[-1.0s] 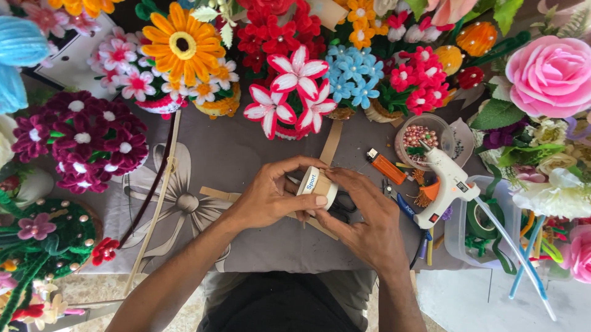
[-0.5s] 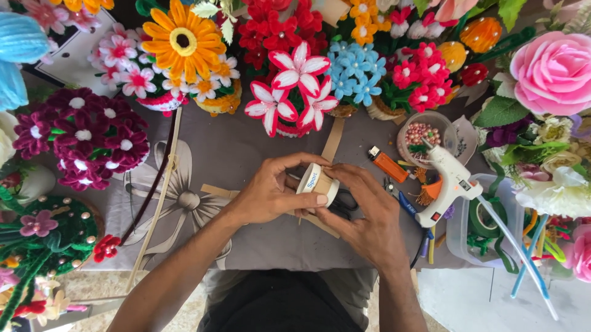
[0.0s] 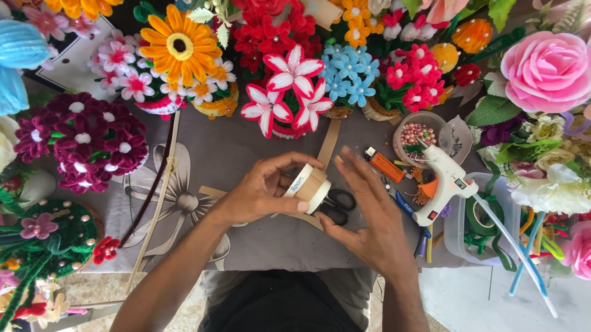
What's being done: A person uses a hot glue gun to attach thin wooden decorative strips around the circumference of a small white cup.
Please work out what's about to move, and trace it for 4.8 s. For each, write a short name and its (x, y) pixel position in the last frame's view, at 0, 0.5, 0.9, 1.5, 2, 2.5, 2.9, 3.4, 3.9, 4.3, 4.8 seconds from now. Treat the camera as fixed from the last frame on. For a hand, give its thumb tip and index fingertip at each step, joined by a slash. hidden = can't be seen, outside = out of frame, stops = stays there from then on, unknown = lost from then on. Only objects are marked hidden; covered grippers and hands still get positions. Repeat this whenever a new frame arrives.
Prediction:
small white cup with wooden strip: (308, 189) (281, 185) (194, 188) (177, 212) (165, 230) (317, 203) (312, 199) (316, 193) (307, 180) (300, 172) (304, 169)
white hot glue gun: (447, 179) (447, 179) (447, 179) (447, 179) (447, 179) (447, 179) (450, 179) (477, 199) (425, 221) (383, 213) (373, 212)
left hand: (309, 207)/(322, 167) (260, 194)/(302, 162) (141, 191)/(230, 156) (46, 244)/(40, 216) (128, 238)/(203, 197) (300, 182)/(325, 194) (295, 176)/(337, 200) (312, 180)/(328, 193) (298, 173)/(319, 171) (285, 162)/(312, 167) (292, 159)/(313, 164)
right hand: (319, 215)/(336, 164) (380, 251)/(371, 241) (412, 292)/(403, 285) (439, 310)/(422, 320) (441, 313)/(454, 328) (421, 206)/(438, 217) (426, 200)/(435, 213) (438, 215)/(449, 223) (394, 236)/(388, 225) (366, 225)/(364, 203) (359, 226)/(366, 212)

